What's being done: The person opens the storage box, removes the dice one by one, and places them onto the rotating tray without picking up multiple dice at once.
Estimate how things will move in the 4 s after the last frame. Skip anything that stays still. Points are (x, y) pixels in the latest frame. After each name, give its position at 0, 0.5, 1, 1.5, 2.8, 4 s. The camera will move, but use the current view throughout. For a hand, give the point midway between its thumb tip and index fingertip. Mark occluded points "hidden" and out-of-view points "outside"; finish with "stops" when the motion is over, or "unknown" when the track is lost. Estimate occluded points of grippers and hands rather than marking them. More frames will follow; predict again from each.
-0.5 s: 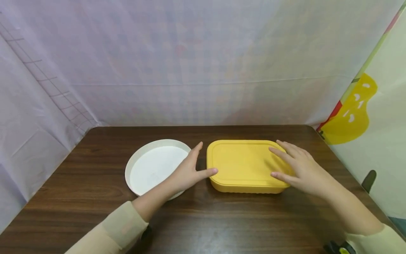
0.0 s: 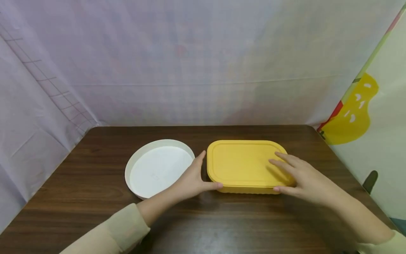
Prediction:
yellow plastic box lid: (250, 164) (250, 164) (250, 163) (249, 164) (250, 162) (250, 144)
right hand: (275, 174) (274, 179) (276, 179) (275, 180) (276, 179) (283, 162)

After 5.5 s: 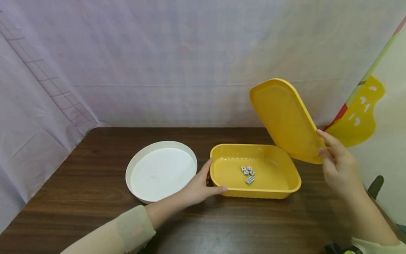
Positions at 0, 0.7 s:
yellow plastic box lid: (287, 121) (302, 124)
right hand: (322, 140) (337, 138)

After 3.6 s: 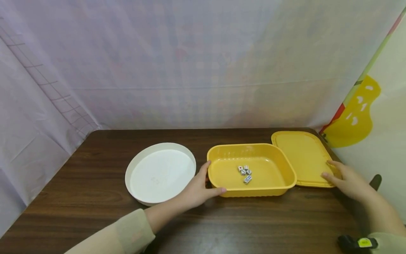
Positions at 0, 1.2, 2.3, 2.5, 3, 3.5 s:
right hand: (326, 165) (323, 166) (321, 152) (320, 150) (309, 145) (295, 146)

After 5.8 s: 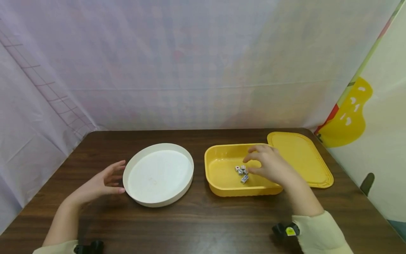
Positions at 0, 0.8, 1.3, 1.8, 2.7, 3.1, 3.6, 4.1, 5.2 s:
small white die: (246, 178) (246, 178) (246, 177) (246, 177) (246, 171) (246, 169) (243, 167) (232, 163) (202, 168)
right hand: (250, 165) (251, 175) (250, 177) (250, 177) (252, 170) (251, 168) (247, 166) (237, 164) (207, 168)

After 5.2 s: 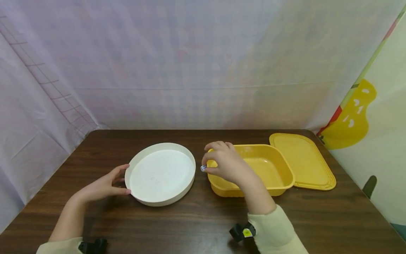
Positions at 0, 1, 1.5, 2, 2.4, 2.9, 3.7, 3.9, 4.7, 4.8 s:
small white die: (204, 168) (186, 173) (182, 177) (179, 179) (179, 186) stops
right hand: (209, 168) (192, 172) (187, 176) (185, 178) (185, 178) (186, 179) (200, 175) (206, 174) (231, 172) (234, 172)

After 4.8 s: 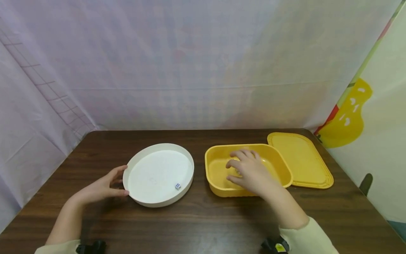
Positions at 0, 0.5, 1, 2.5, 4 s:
right hand: (232, 171) (242, 166) (247, 167) (249, 171) (248, 167)

